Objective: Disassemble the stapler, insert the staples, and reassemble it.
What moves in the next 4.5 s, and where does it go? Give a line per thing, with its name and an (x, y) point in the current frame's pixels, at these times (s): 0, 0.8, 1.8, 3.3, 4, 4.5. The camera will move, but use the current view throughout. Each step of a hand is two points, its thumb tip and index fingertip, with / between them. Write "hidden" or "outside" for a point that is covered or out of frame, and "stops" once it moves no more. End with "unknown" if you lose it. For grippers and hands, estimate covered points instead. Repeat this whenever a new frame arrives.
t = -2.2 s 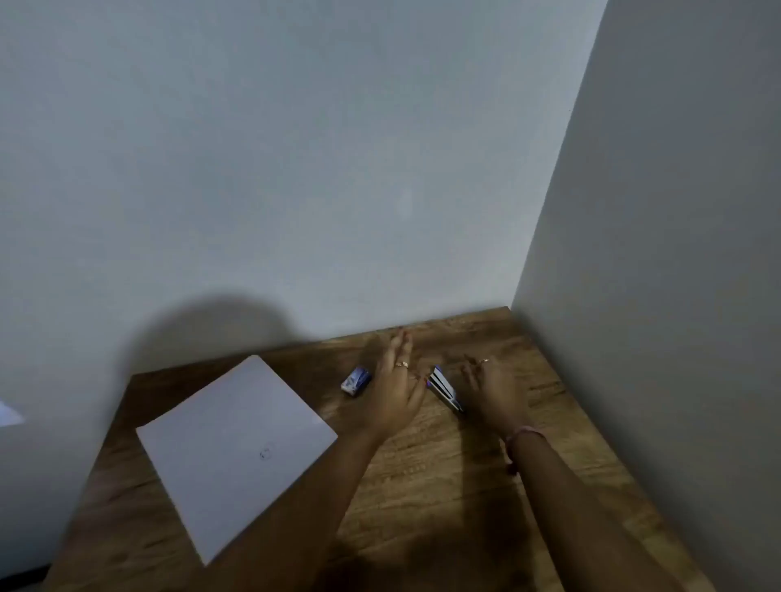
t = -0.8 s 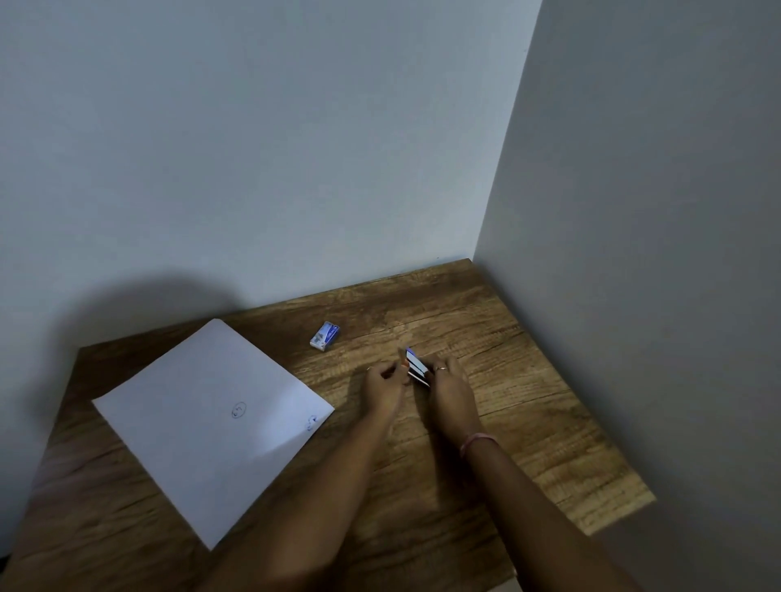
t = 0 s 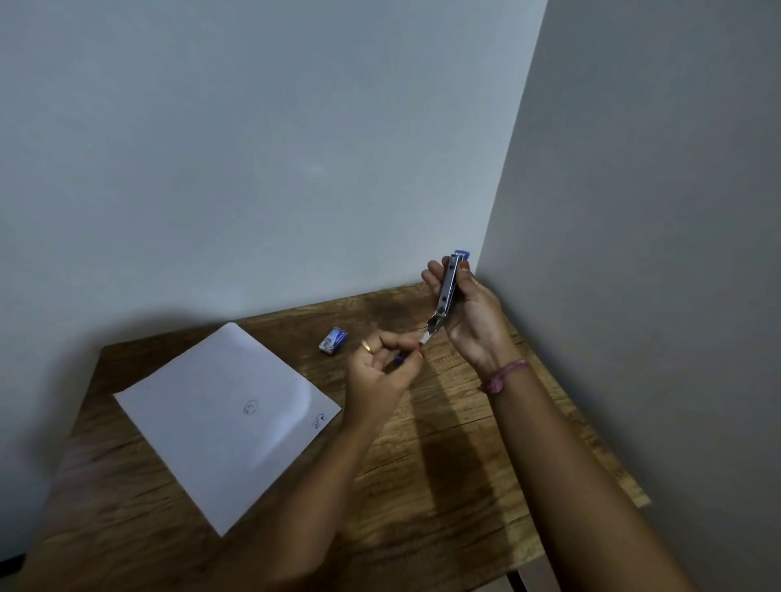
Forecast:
metal stapler with blue tips: (437, 320) (428, 326) (412, 326) (409, 327) (406, 335) (397, 335)
left hand: (420, 352)/(415, 347) (407, 300)/(429, 304) (405, 262)/(413, 256) (413, 304)/(428, 303) (414, 314)/(426, 315) (400, 316)/(407, 318)
right hand: (459, 265)/(440, 261) (426, 265)/(399, 272) (405, 267)/(408, 267) (442, 274)/(435, 262) (438, 298)/(421, 290) (413, 314)/(409, 306)

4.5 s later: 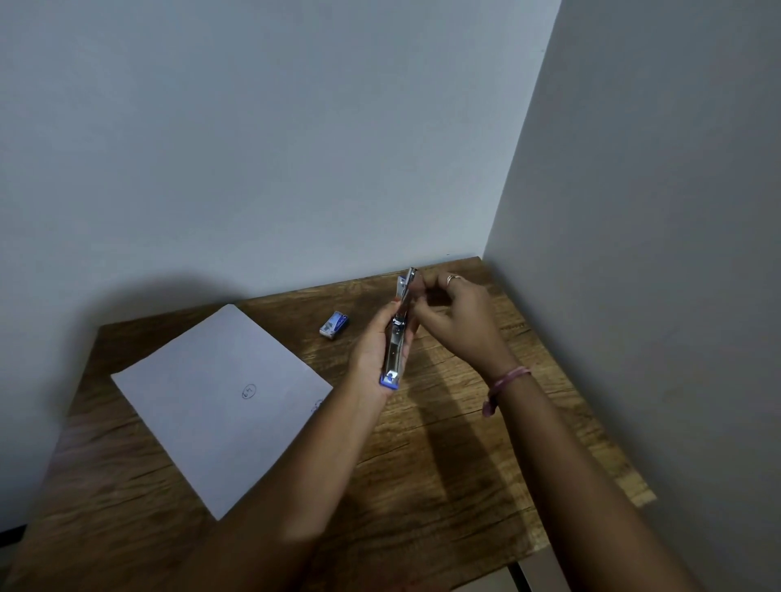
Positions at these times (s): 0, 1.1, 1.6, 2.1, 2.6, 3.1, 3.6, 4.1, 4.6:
metal stapler with blue tips: (399, 323) (401, 343) (385, 343) (387, 353) (384, 352) (380, 346) (385, 344) (380, 336) (376, 338)
left hand: (404, 303)/(411, 305) (407, 315)/(415, 320) (391, 312)/(402, 317) (396, 330)/(408, 328) (396, 327)/(403, 323) (386, 336)/(389, 323) (387, 356)/(385, 338) (387, 342)/(380, 325) (382, 328)/(377, 315)
right hand: (417, 301)/(413, 292) (412, 322)/(408, 314) (407, 347)/(385, 327) (437, 323)/(436, 292) (439, 327)/(435, 288) (443, 342)/(417, 301) (451, 354)/(439, 316) (447, 356)/(446, 302) (448, 336)/(452, 272)

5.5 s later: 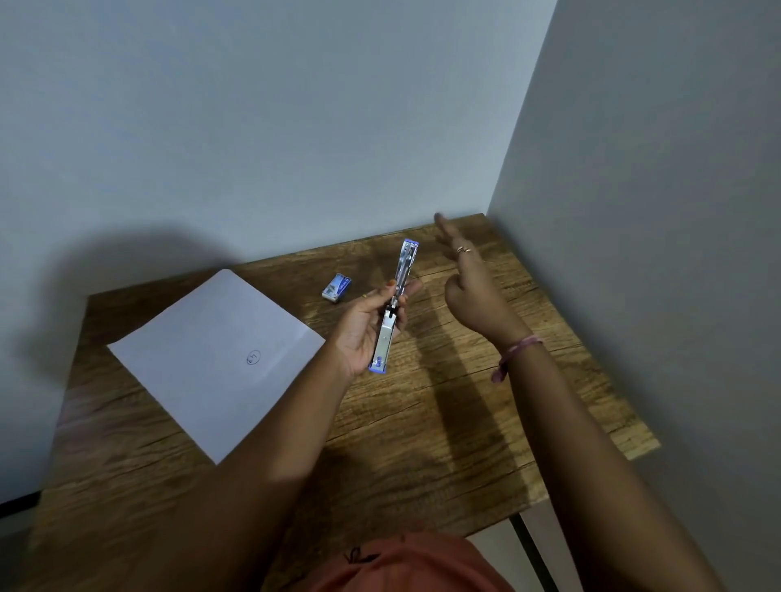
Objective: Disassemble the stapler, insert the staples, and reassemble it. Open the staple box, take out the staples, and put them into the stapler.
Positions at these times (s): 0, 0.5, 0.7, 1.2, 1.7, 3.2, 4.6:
metal stapler with blue tips: (392, 309) (394, 314) (388, 312) (407, 324) (398, 312) (408, 339) (416, 337)
small blue staple box: (336, 287) (336, 287) (336, 287) (336, 287) (336, 287) (336, 287) (346, 299)
left hand: (397, 289)/(408, 284) (395, 305)/(410, 291) (393, 311)/(401, 290) (398, 326)/(406, 310) (392, 318)/(395, 300) (391, 334)/(395, 324) (344, 310)/(340, 295)
right hand: (458, 285)/(438, 220) (428, 269)/(414, 256) (424, 278)/(415, 269) (449, 315)/(447, 312) (459, 314)/(451, 308) (424, 376)/(431, 362) (425, 360)/(439, 344)

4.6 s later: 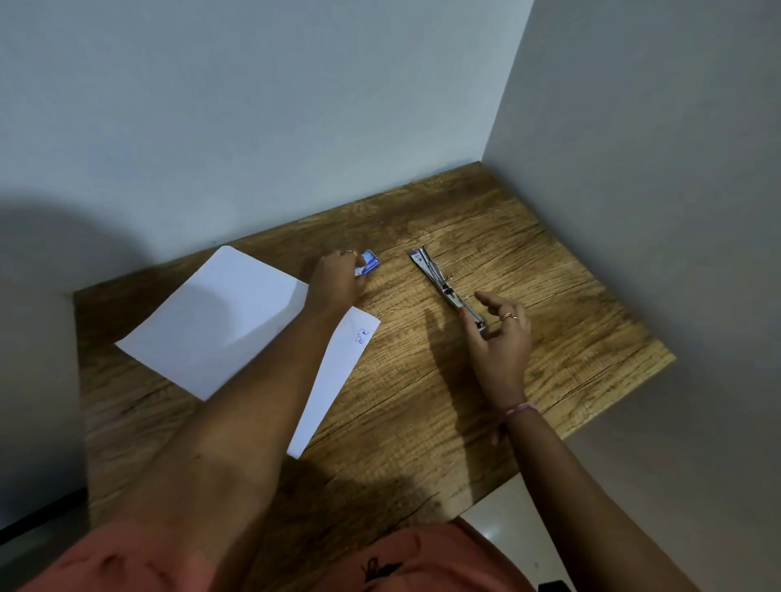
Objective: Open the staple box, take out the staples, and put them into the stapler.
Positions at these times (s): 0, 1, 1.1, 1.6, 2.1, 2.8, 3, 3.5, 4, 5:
small blue staple box: (366, 262) (431, 347) (431, 347) (425, 350) (411, 352) (430, 338) stops
left hand: (365, 274)/(357, 259) (422, 359)/(422, 325) (417, 359)/(418, 322) (417, 364)/(417, 322) (419, 362)/(417, 319) stops
right hand: (466, 311)/(477, 293) (435, 347)/(440, 351) (437, 347)/(442, 349) (439, 338)/(452, 327) (414, 340)/(414, 334) (469, 378)/(467, 382) (473, 370)/(475, 378) (486, 298)/(481, 289) (474, 297)/(471, 293) (453, 295)/(452, 300)

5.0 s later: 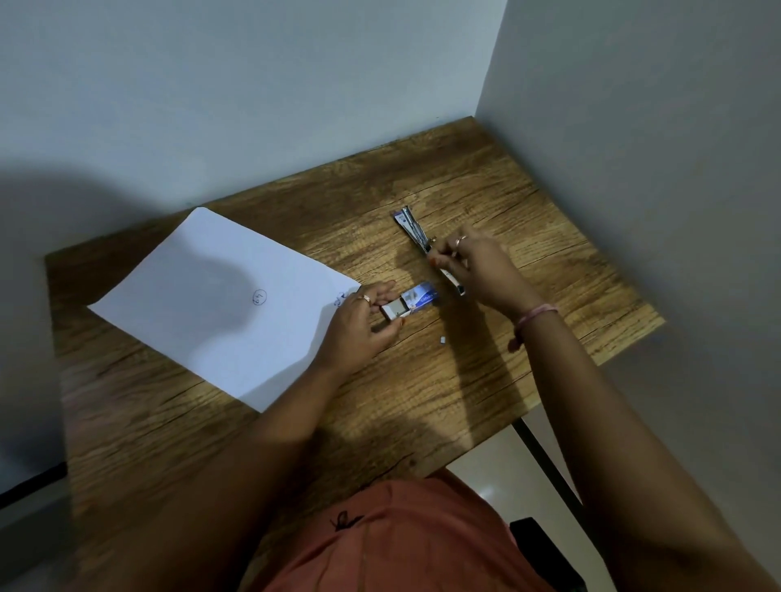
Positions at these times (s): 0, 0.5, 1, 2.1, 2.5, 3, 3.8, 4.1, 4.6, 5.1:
metal stapler with blue tips: (428, 250) (428, 250) (428, 250) (428, 250) (428, 250) (428, 250) (431, 253) (435, 257) (442, 264) (442, 229)
small blue staple box: (411, 300) (395, 309) (412, 299) (398, 298) (388, 283) (381, 252) (373, 248) stops
left hand: (401, 320)/(393, 280) (400, 319)/(387, 277) (398, 320)/(386, 280) (400, 316)/(390, 287) (402, 291)/(378, 274) (395, 260)/(370, 246) (435, 251)/(420, 233) (428, 251)/(427, 246) (444, 251)/(447, 246) (450, 240)/(458, 231)
right hand: (434, 256)/(432, 261) (398, 295)/(398, 293) (444, 292)/(437, 289) (445, 335)/(434, 317) (440, 354)/(433, 332) (442, 350)/(437, 341) (488, 327)/(489, 318) (494, 319)/(496, 305) (502, 308)/(498, 290) (527, 256)/(520, 234)

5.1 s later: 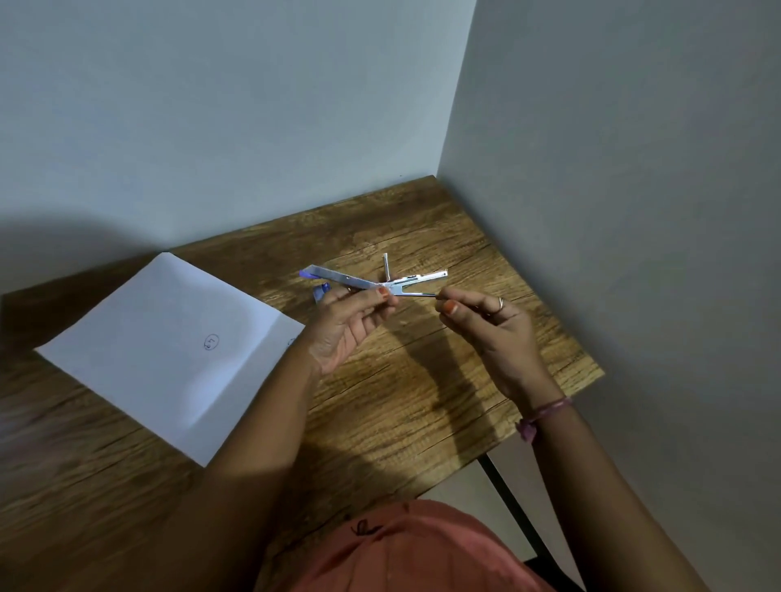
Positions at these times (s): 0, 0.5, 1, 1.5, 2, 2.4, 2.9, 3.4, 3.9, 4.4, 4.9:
metal stapler with blue tips: (378, 284) (373, 267) (380, 262) (385, 271) (380, 274) (380, 270) (379, 270) (375, 266) (386, 269) (386, 267) (399, 272)
left hand: (386, 295)/(395, 286) (402, 280)/(400, 257) (408, 278)/(408, 254) (409, 291)/(411, 267) (399, 297)/(402, 273) (400, 293)/(402, 269) (400, 292)/(404, 270) (396, 286)/(400, 262) (408, 293)/(410, 270) (406, 288)/(411, 261) (415, 285)/(410, 249)
right hand: (452, 313)/(445, 292) (447, 270)/(454, 248) (435, 272)/(439, 256) (430, 287)/(424, 280) (440, 288)/(420, 278) (475, 274)/(443, 276) (474, 278)/(427, 280) (501, 283)/(453, 280) (476, 257)/(410, 242) (504, 278)/(469, 270) (468, 336)/(457, 276)

